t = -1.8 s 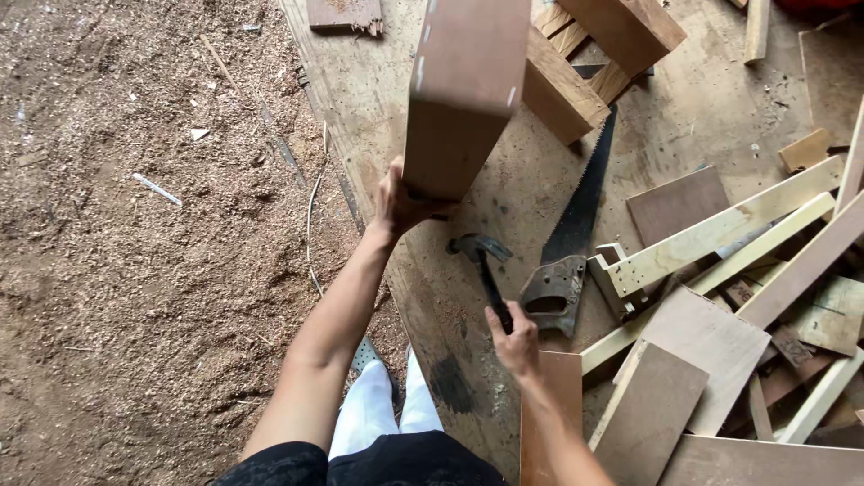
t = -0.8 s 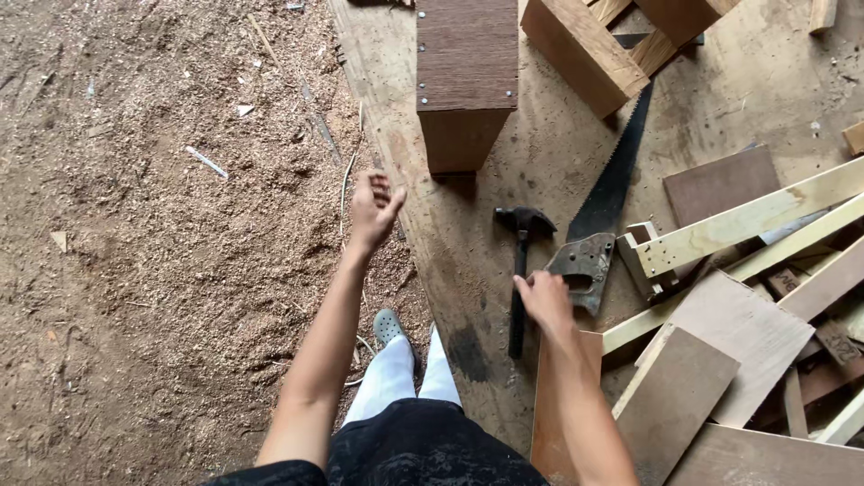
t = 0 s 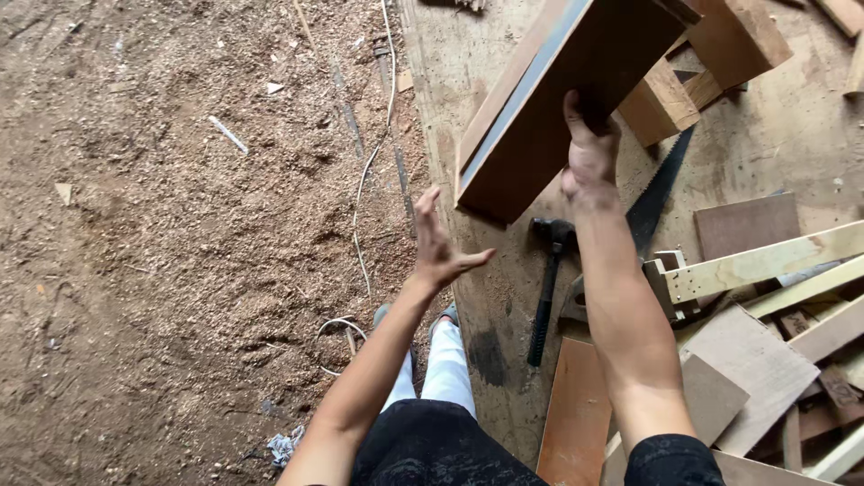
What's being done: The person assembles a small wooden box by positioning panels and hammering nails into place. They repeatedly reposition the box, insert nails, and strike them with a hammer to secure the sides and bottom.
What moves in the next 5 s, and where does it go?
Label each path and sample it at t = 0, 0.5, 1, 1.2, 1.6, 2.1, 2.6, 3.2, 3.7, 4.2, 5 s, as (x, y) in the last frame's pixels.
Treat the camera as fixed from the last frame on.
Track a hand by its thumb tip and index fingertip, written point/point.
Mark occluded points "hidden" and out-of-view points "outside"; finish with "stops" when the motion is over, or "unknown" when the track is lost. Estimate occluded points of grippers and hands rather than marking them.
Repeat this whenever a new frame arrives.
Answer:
wooden box: (567, 97) (567, 125) (568, 117) (567, 117) (570, 116) (564, 116) (562, 108) (560, 108) stops
black-handled claw hammer: (549, 277) (549, 277) (549, 277) (549, 277) (549, 277) (549, 277) (560, 276) (585, 200) (622, 198) (607, 202) (620, 147)
left hand: (495, 251)/(440, 193) (498, 217)/(471, 171) (494, 209)/(490, 201) (496, 219)/(495, 198) (510, 207)/(493, 186) (503, 206)/(468, 175) (505, 197)/(467, 171) (504, 199)/(467, 171) (502, 199)/(464, 169) (500, 200)/(465, 170) (503, 191)/(464, 163)
right hand: (569, 100)/(569, 95) (555, 109)/(578, 118) (523, 128)/(551, 141) (522, 127)/(554, 137) (523, 135)/(544, 149) (550, 170)/(551, 164) (542, 302)/(555, 295) (572, 233)/(578, 256) (603, 244)/(594, 257) (580, 243)/(575, 268) (612, 224)/(634, 198)

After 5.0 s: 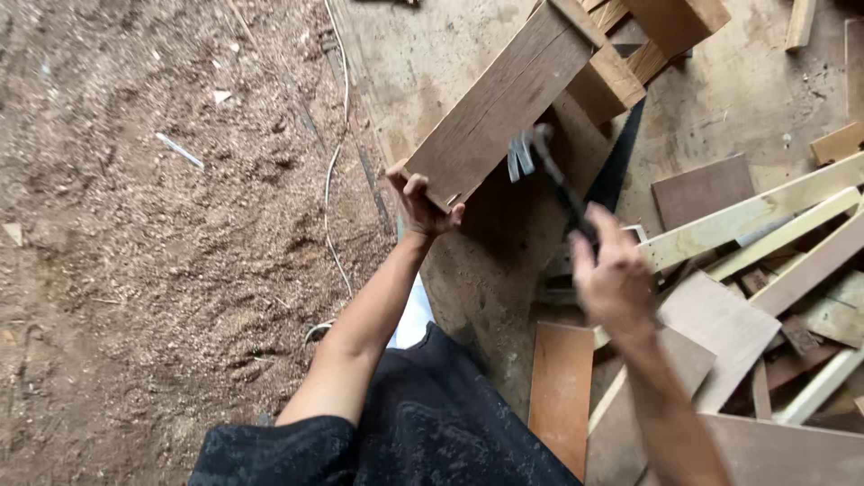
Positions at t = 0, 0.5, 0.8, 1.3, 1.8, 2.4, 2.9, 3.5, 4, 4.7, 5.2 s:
wooden box: (502, 111) (498, 108) (500, 106) (491, 109) (495, 110) (501, 117) (505, 114) (510, 112) (501, 114) (495, 127) (482, 130)
black-handled claw hammer: (564, 192) (506, 205) (471, 208) (536, 195) (539, 215) (566, 215) (510, 243) (542, 238) (545, 264) (530, 278) (553, 289)
left hand: (463, 201)/(421, 178) (467, 199)/(428, 175) (466, 185)/(444, 171) (475, 199)/(434, 174) (470, 202)/(432, 177) (462, 206)/(422, 180) (456, 206)/(417, 181) (459, 207)/(429, 169) (480, 188)/(536, 135) (489, 176)/(494, 79) (494, 206)/(476, 183)
right hand: (569, 232)/(587, 204) (497, 195)/(524, 190) (472, 196)/(495, 213) (535, 208)/(531, 188) (542, 227)/(535, 220) (557, 233)/(569, 201) (521, 261)/(530, 216) (537, 257)/(526, 250) (538, 281)/(526, 278) (513, 289)/(515, 291) (531, 303)/(532, 304)

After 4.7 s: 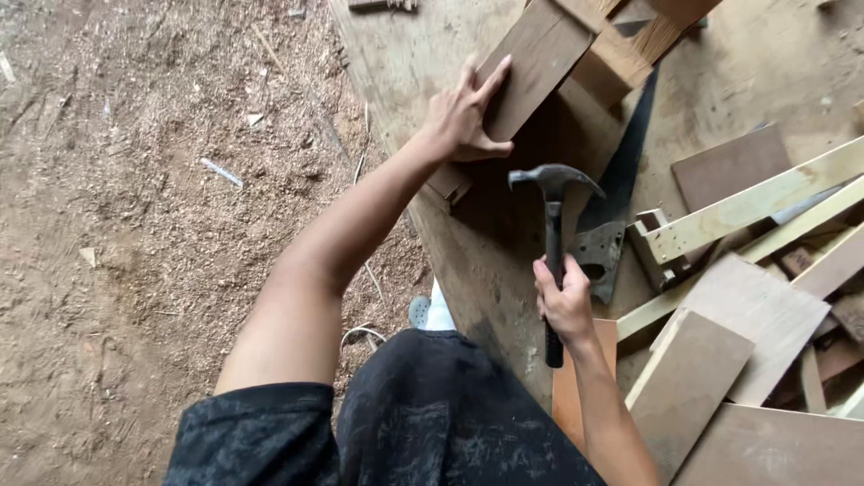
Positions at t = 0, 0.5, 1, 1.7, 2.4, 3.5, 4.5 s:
wooden box: (510, 94) (496, 98) (508, 104) (506, 102) (503, 106) stops
black-handled claw hammer: (553, 246) (579, 256) (567, 240) (552, 228) (559, 229) (532, 236) (538, 240)
left hand: (508, 147)/(504, 45) (513, 176)/(493, 154) (517, 176)/(512, 160) (529, 155)/(543, 67) (527, 158)/(535, 68) (526, 174)/(520, 143) (519, 167)/(505, 155)
right hand: (538, 260)/(541, 263) (559, 274)/(562, 276) (556, 265)/(563, 264) (548, 259)/(552, 245) (550, 255)/(558, 249) (534, 261)/(543, 259) (532, 264)/(537, 267)

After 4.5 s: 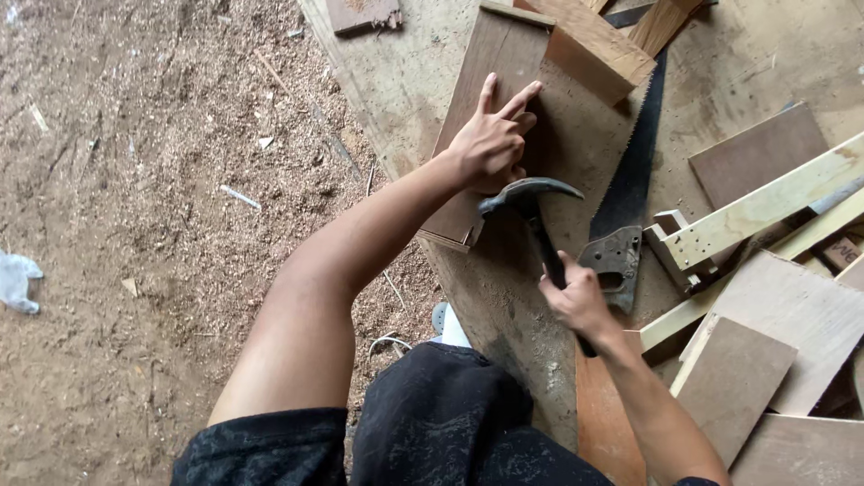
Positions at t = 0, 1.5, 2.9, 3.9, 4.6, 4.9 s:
wooden box: (486, 121) (483, 125) (454, 129) stops
black-handled claw hammer: (545, 250) (573, 254) (567, 275) stops
black-framed eyeglasses: hidden hidden hidden (563, 148) (567, 203) (582, 215)
left hand: (515, 178)/(499, 166) (518, 174)/(501, 165) (496, 172)/(469, 88) (556, 210)/(557, 200) (551, 180)/(558, 159) (578, 208)/(566, 208)
right hand: (541, 277)/(547, 279) (565, 272)/(579, 261) (646, 88)/(659, 73) (584, 197)/(596, 193) (585, 179)/(593, 175) (611, 166)/(612, 167)

